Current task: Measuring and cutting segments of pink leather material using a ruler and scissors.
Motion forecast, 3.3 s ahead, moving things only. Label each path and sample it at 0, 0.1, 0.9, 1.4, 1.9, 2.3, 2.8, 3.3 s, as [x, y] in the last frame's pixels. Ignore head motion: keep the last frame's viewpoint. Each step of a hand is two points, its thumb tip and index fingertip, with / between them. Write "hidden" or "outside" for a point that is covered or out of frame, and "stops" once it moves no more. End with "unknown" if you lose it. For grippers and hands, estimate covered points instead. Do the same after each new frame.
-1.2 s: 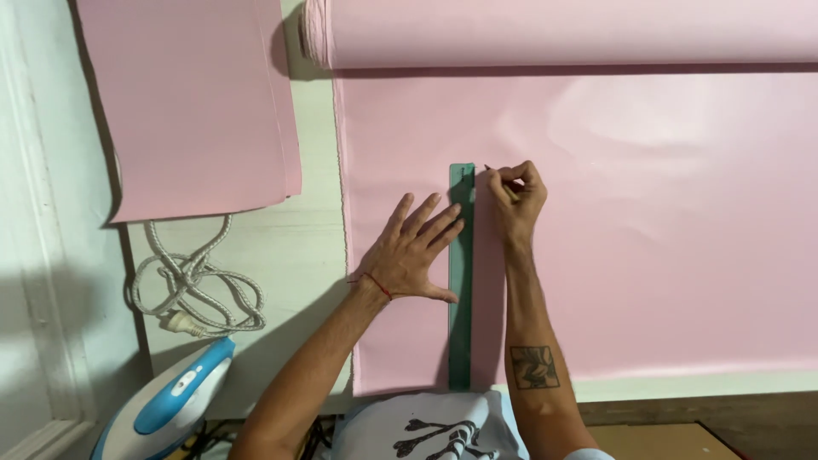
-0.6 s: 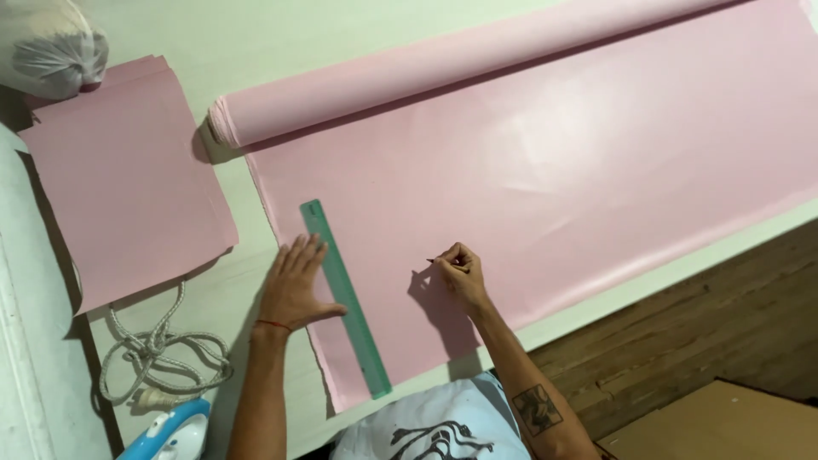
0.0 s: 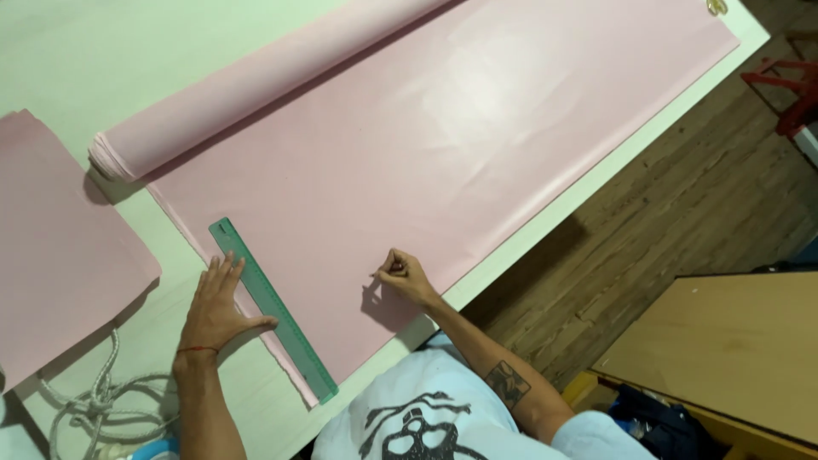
short pencil: [387, 271] [384, 274] hidden hidden hidden [416, 285] [418, 285] [390, 236]
left hand: [280, 327]/[242, 259] [281, 319]/[236, 259] [278, 306]/[224, 264] [276, 299]/[223, 265] stops
right hand: [378, 271]/[386, 272] [378, 267]/[382, 267] [343, 394]/[341, 352] [347, 386]/[349, 347] [382, 348]/[386, 314] [389, 306]/[403, 277] [389, 305]/[406, 277] [385, 219]/[380, 229]

